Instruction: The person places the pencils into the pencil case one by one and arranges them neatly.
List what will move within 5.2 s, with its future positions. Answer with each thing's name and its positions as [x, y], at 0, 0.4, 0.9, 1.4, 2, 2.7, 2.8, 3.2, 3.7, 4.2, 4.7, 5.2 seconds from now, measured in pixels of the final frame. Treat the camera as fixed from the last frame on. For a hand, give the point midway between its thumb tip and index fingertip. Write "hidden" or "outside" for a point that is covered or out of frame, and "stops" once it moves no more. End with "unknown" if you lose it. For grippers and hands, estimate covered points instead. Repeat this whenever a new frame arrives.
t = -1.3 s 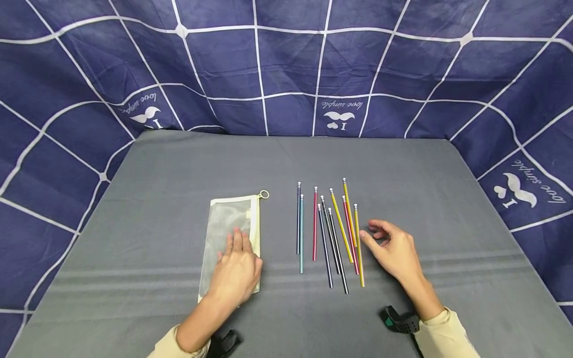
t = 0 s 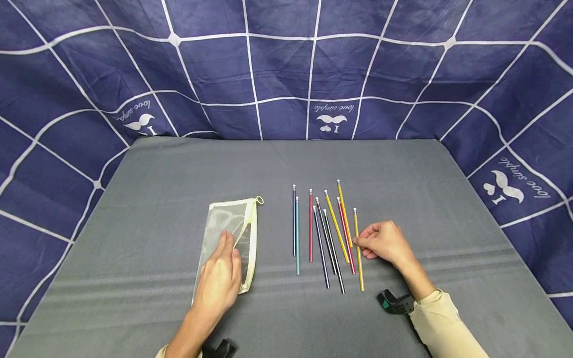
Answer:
yellow pencil: [358, 249] [362, 253] [366, 247] [349, 239] [324, 232] [299, 230] [297, 230] [282, 230] [259, 235] [249, 243] hidden hidden
right hand: [356, 243] [360, 247] [364, 242] [348, 233] [323, 226] [298, 224] [295, 224] [279, 224] [255, 229] [243, 239] [247, 238] [266, 233]

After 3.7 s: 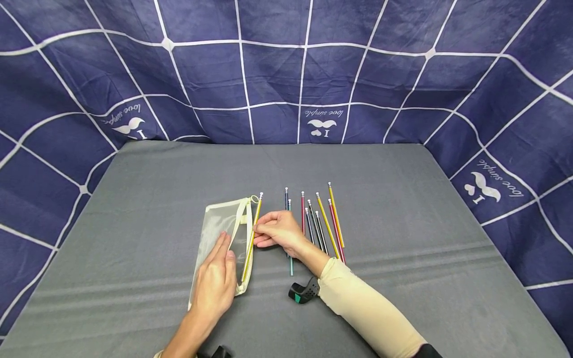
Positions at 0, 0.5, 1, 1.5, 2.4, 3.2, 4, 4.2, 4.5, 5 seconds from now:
yellow pencil: [252, 237] [243, 244] hidden hidden hidden hidden hidden hidden hidden hidden
yellow pencil: [337, 214] [337, 214] [337, 214] [337, 214] [337, 214] [337, 214] [343, 220] [346, 223] [346, 222] [348, 217]
right hand: [249, 230] [237, 241] [241, 239] [260, 234] [303, 219] [334, 210] [340, 222] [343, 224] [344, 222] [345, 217]

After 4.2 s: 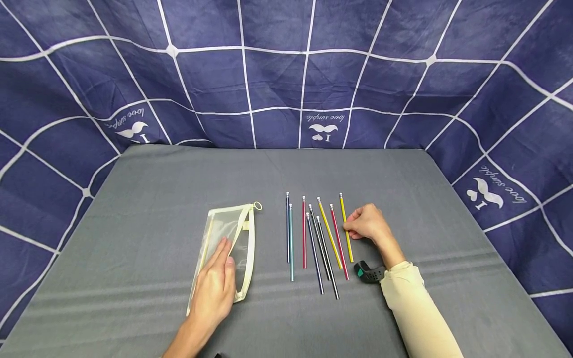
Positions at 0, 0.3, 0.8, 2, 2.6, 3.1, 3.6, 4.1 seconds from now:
yellow pencil: [346, 228] [347, 227] [349, 221] [325, 223] [300, 226] [282, 229] [261, 241] [248, 250]
right hand: [344, 228] [345, 227] [346, 221] [316, 221] [292, 225] [275, 229] [253, 242] [242, 254]

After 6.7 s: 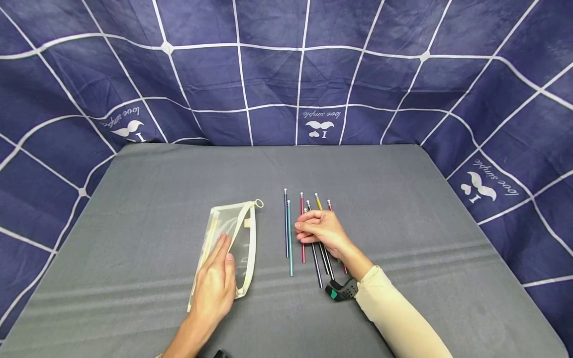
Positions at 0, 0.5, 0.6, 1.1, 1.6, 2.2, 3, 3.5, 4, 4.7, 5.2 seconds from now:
red pencil: [339, 237] [339, 237] [339, 237] [339, 237] [337, 241] [340, 240] [343, 236] [339, 227] [334, 223] [317, 227] [301, 230]
right hand: [293, 226] [313, 222] [318, 219] [335, 220] [334, 231] [333, 232] [336, 229] [335, 221] [331, 219] [311, 221] [296, 223]

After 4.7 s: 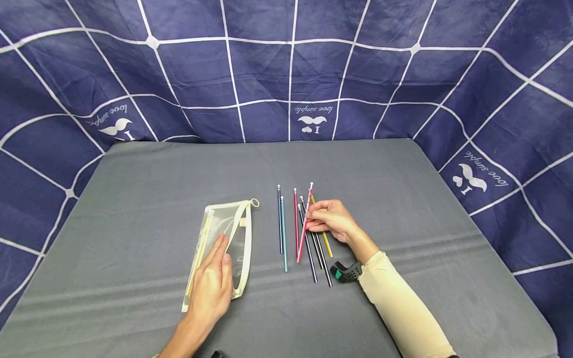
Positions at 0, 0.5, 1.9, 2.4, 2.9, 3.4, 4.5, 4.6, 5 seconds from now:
red pencil: [304, 223] [290, 225] [247, 243] [236, 243] hidden hidden hidden hidden hidden
right hand: [305, 217] [290, 219] [243, 238] [233, 245] [233, 243] [237, 240] [266, 226] [269, 224] [284, 216]

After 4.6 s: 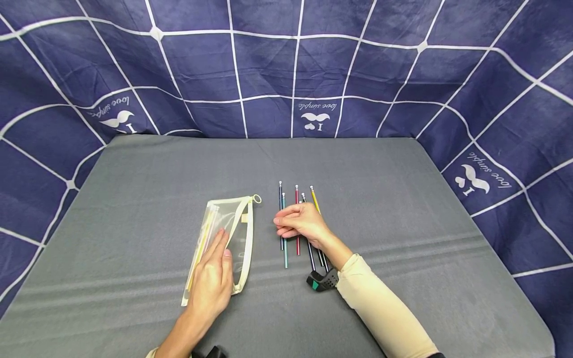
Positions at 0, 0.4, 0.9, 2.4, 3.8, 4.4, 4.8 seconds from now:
yellow pencil: [319, 211] [319, 211] [319, 211] [320, 219] [327, 216] [313, 214] [304, 213]
right hand: [271, 221] [286, 213] [307, 205] [314, 213] [324, 210] [313, 206] [304, 206]

